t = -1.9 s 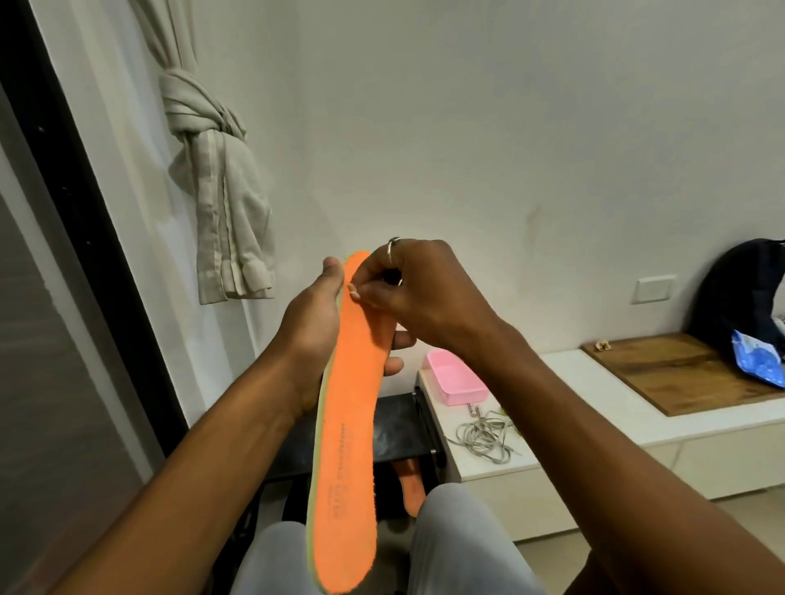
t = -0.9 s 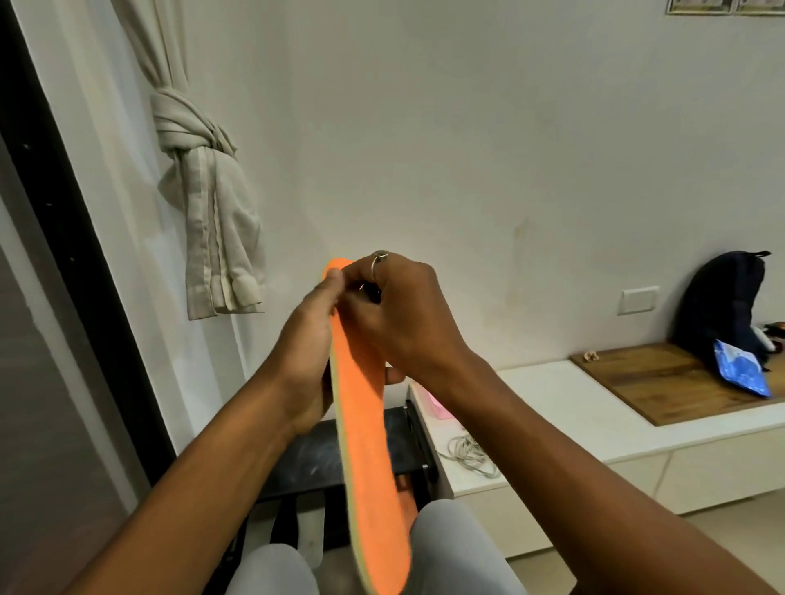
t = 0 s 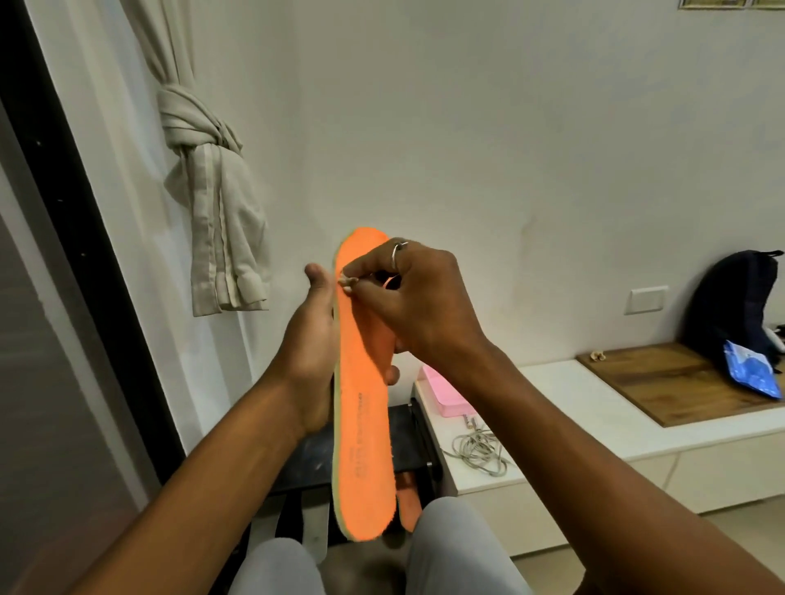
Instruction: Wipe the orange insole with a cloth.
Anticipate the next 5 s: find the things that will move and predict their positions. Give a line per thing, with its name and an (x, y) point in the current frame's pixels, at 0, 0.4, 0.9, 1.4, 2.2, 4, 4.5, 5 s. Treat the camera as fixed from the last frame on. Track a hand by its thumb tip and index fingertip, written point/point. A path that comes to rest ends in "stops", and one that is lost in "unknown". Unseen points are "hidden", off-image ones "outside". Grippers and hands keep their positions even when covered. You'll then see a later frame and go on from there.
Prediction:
orange insole: (362, 362) (337, 354) (349, 338) (352, 335) (355, 339) hidden hidden (355, 333)
small whitish cloth: (346, 285) (318, 326) (328, 310) (329, 304) hidden (330, 327) (313, 350) (354, 285)
left hand: (318, 259)/(401, 278) (288, 249)/(376, 284) (313, 257)/(396, 272) (312, 254)/(397, 269) (330, 258)/(388, 284) unknown
right hand: (356, 287)/(347, 279) (330, 322)/(320, 316) (339, 307)/(333, 300) (339, 303)/(334, 299) (390, 297)/(370, 302) (338, 321)/(330, 318) (330, 345)/(320, 342) (379, 283)/(359, 283)

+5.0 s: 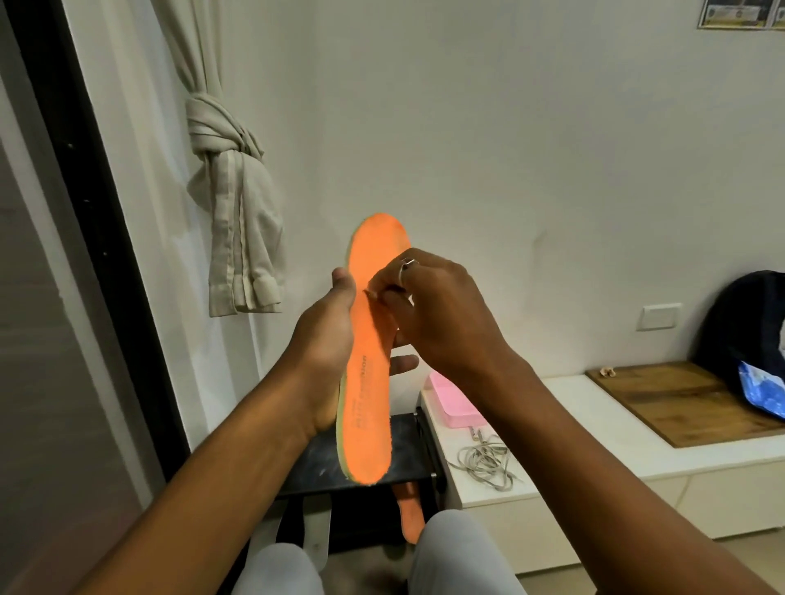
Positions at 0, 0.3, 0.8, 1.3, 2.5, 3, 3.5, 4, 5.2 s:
orange insole: (370, 341) (356, 339) (369, 330) (338, 308) (369, 317) (346, 303) (334, 297) (364, 310) (333, 299)
small whitish cloth: (370, 293) (370, 296) (370, 300) (331, 348) (375, 299) (346, 335) (315, 350) (365, 290) (319, 372)
left hand: (338, 256)/(386, 288) (327, 262)/(377, 287) (334, 266)/(393, 281) (312, 266)/(374, 283) (342, 268)/(401, 293) (318, 262)/(386, 280) (306, 257)/(370, 280) (336, 260)/(394, 283) (306, 256)/(368, 280)
right hand: (395, 293)/(375, 291) (392, 316)/(365, 317) (385, 298)/(373, 298) (342, 348)/(335, 336) (392, 293)/(377, 294) (364, 333)/(353, 334) (333, 350)/(324, 344) (386, 287)/(368, 288) (336, 368)/(325, 363)

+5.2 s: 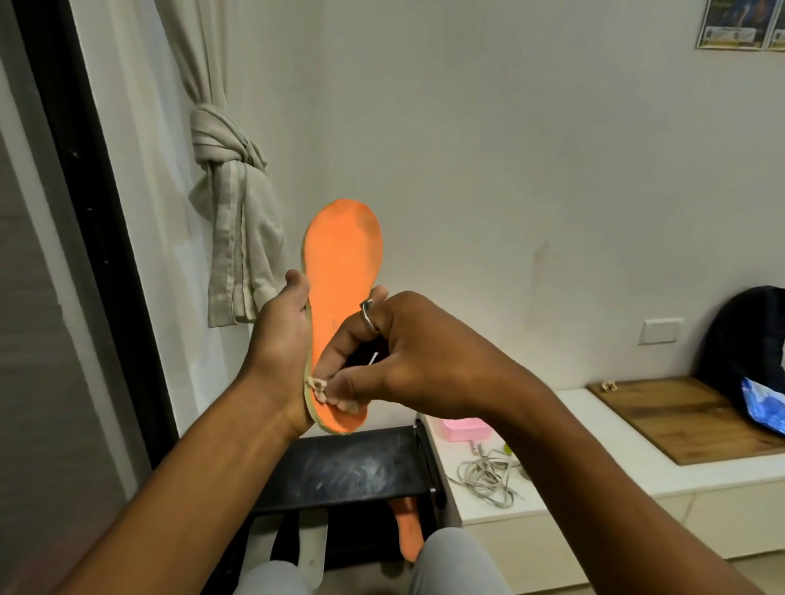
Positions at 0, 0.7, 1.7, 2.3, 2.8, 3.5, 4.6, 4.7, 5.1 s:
orange insole: (334, 313) (332, 308) (327, 301) (320, 298) (328, 307) (331, 311) hidden hidden hidden
small whitish cloth: (318, 389) (321, 353) (337, 376) (334, 360) (323, 390) (336, 393) (329, 349) (323, 389) (330, 383)
left hand: (307, 269)/(369, 294) (306, 270)/(371, 291) (284, 264)/(352, 275) (271, 261)/(336, 270) (293, 266)/(363, 287) (293, 271)/(368, 295) unknown
right hand: (336, 385)/(324, 380) (339, 352)/(324, 349) (352, 370)/(345, 374) (347, 355)/(343, 359) (336, 377)/(326, 376) (348, 380)/(341, 379) (337, 347)/(328, 349) (338, 380)/(325, 381) (345, 372)/(335, 373)

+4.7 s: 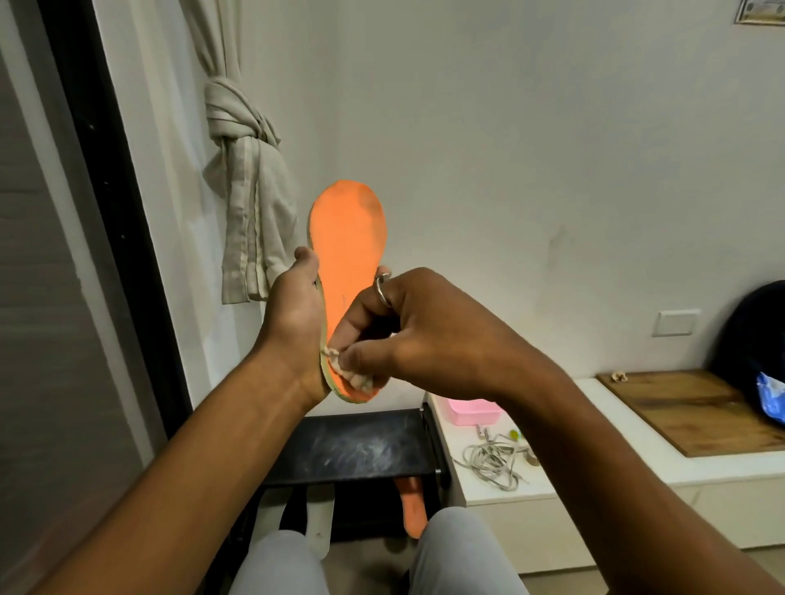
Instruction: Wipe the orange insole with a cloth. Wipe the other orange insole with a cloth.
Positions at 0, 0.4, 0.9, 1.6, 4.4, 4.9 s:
orange insole: hidden hidden (344, 293) (358, 329) (367, 498) (367, 498)
small whitish cloth: (339, 363) (346, 357) (365, 389) (374, 330) (394, 421) (395, 420)
right hand: (354, 355)/(341, 355) (360, 348)/(351, 348) (367, 375)/(364, 374) (382, 325)/(374, 319) (398, 419)/(396, 417) (398, 418)/(397, 417)

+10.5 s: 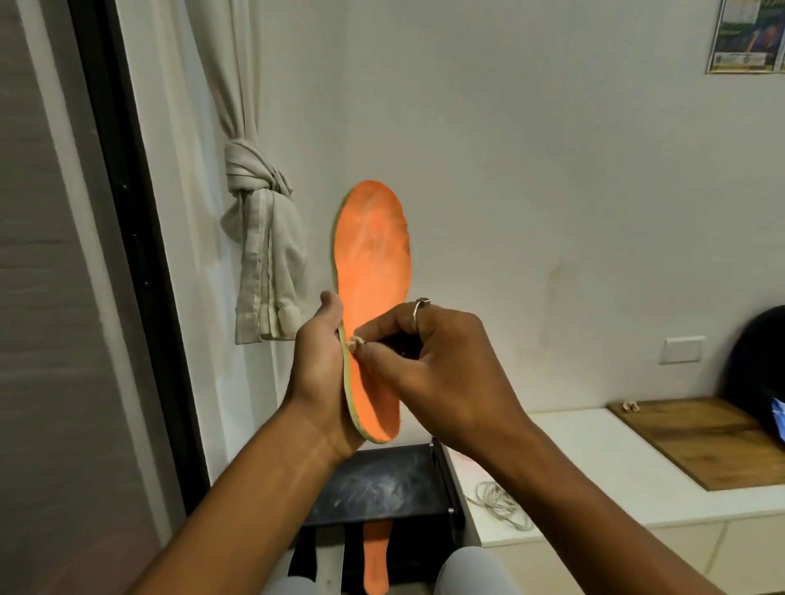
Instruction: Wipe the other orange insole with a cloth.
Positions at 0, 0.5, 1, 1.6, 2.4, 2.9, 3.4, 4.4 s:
orange insole: (370, 312) (374, 314) (359, 309) (339, 301) (328, 302) (340, 308) (370, 312) (370, 349)
small whitish cloth: (355, 343) (359, 345) (334, 353) (346, 377) (346, 398) (354, 376) (368, 338) (375, 385)
left hand: (335, 283)/(416, 306) (342, 290)/(427, 311) (327, 282)/(414, 315) (306, 280)/(375, 289) (291, 281)/(360, 286) (303, 289)/(382, 295) (335, 296)/(407, 306) (340, 294)/(399, 301)
right hand: (362, 345)/(356, 342) (368, 347)/(362, 339) (349, 360)/(340, 354) (355, 378)/(350, 371) (359, 396)/(360, 404) (358, 376)/(364, 382) (373, 342)/(373, 342) (392, 375)/(372, 376)

